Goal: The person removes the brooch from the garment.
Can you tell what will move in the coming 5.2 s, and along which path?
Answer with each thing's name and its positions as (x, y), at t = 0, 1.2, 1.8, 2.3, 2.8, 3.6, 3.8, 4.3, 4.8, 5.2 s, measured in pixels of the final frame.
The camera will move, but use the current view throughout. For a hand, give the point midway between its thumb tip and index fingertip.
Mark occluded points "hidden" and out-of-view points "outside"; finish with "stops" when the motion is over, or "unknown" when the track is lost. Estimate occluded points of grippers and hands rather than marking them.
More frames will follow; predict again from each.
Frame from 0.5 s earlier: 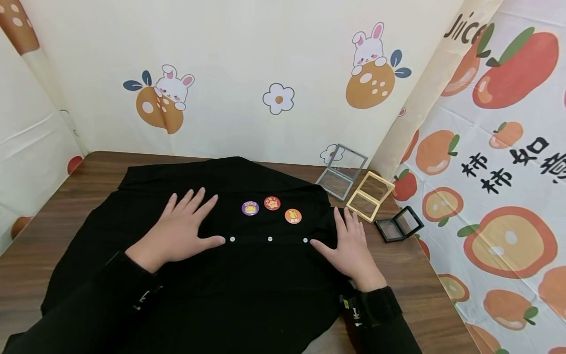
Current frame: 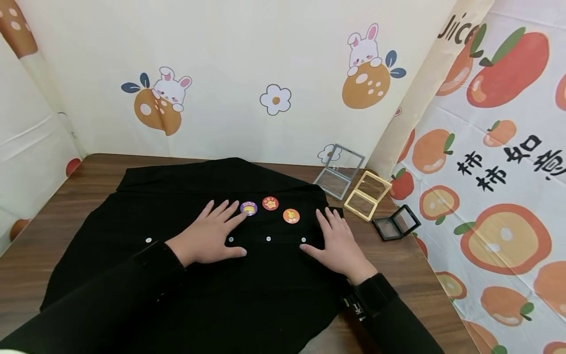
round orange badge: (291, 215) (291, 215) (290, 214) (290, 213) (290, 210) stops
left hand: (246, 233) (280, 227) (278, 234) unknown
right hand: (309, 229) (293, 216) (292, 219) (292, 217) (293, 213) (292, 203) (293, 203) (291, 204) (291, 210) (292, 211)

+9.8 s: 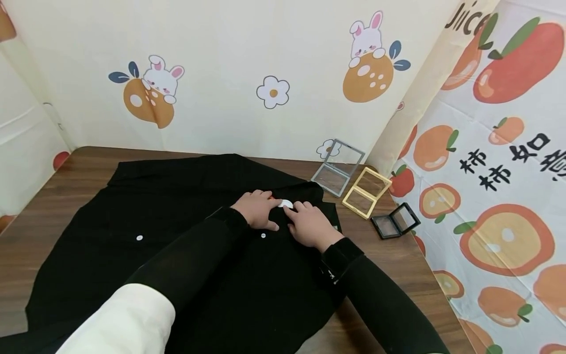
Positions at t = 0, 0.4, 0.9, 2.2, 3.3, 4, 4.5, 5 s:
round orange badge: (286, 205) (286, 204) (287, 204) (285, 203) (278, 201) (274, 203) (255, 215) (242, 198)
left hand: (281, 214) (281, 197) (283, 198) (281, 199) (274, 197) (268, 199) (247, 213) (231, 200)
right hand: (284, 217) (286, 218) (286, 217) (286, 218) (293, 215) (292, 218) (274, 216) (256, 201)

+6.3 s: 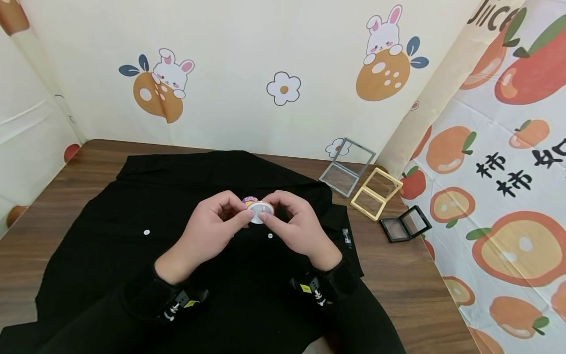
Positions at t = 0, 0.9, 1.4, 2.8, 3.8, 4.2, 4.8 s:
round orange badge: (259, 211) (258, 212) (257, 215) (271, 237) (302, 207) (330, 185) (344, 164)
left hand: (249, 215) (249, 212) (249, 215) (254, 230) (226, 222) (226, 223) unknown
right hand: (259, 214) (258, 212) (260, 213) (264, 238) (299, 211) (329, 187) (347, 171)

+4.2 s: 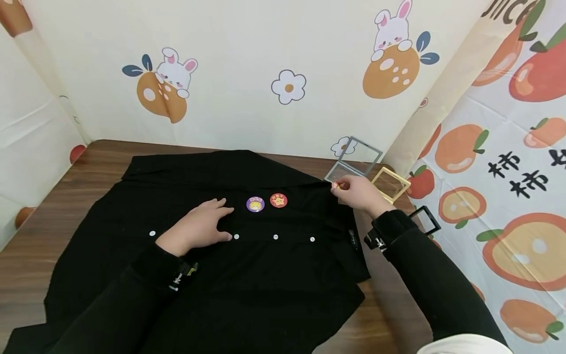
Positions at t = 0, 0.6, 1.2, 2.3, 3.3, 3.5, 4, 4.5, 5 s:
round orange badge: (336, 186) (350, 164) (345, 169) (341, 176) stops
right hand: (335, 187) (353, 170) (350, 175) (346, 181) (314, 182) (303, 187) (267, 205) (251, 210) (251, 214)

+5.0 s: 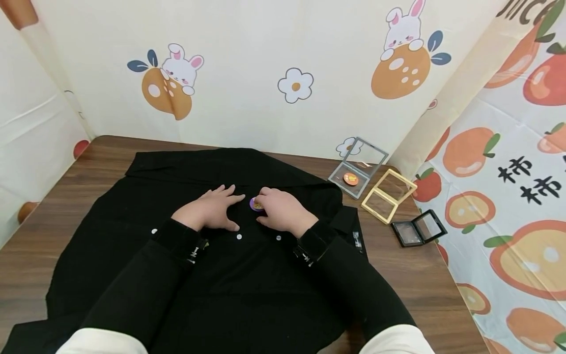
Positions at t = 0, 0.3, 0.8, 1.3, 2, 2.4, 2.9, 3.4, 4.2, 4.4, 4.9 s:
round purple badge: (256, 204) (257, 204) (257, 204) (255, 202) (257, 196) stops
left hand: (241, 212) (241, 213) (241, 212) (241, 212) (241, 212) (240, 204) (242, 202) (242, 199) (251, 201) stops
right hand: (255, 213) (259, 211) (260, 207) (259, 204) (260, 198) (262, 191) (265, 189) (265, 190) (264, 192) (263, 193) (265, 205)

